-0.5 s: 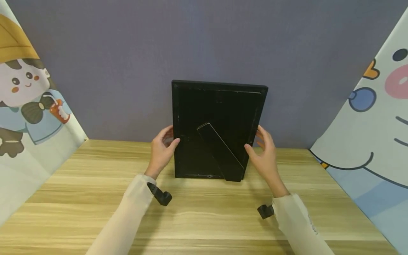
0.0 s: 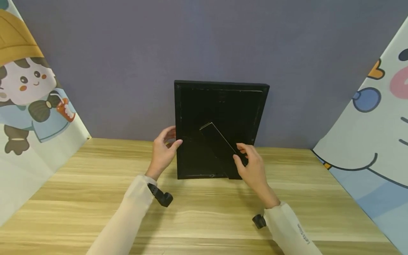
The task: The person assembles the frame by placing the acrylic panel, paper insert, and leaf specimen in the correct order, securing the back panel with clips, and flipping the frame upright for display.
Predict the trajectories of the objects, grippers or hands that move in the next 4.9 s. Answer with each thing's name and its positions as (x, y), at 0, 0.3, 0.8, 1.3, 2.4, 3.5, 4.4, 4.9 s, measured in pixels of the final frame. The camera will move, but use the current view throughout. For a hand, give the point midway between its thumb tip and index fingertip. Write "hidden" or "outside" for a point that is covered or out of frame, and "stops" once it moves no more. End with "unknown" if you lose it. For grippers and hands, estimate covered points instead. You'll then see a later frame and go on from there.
black picture frame with leaves: (219, 131) (219, 131) (221, 133) (223, 134) (222, 138) (222, 139) (221, 137) (217, 137)
left hand: (180, 133) (180, 134) (180, 138) (182, 141) (183, 146) (182, 148) (181, 153) (183, 159)
right hand: (237, 151) (235, 156) (235, 166) (235, 177) (229, 194) (233, 201) (242, 196) (250, 189)

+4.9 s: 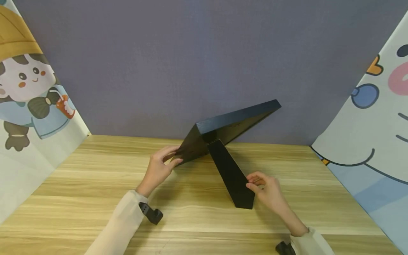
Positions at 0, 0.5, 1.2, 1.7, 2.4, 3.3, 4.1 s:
black picture frame with leaves: (217, 133) (215, 133) (215, 135) (215, 138) (216, 139) (225, 143) (226, 148)
left hand: (183, 155) (183, 159) (183, 165) (186, 174) (188, 176) (211, 187) (237, 202)
right hand: (249, 185) (255, 182) (251, 185) (251, 180) (231, 179) (242, 173) (264, 160)

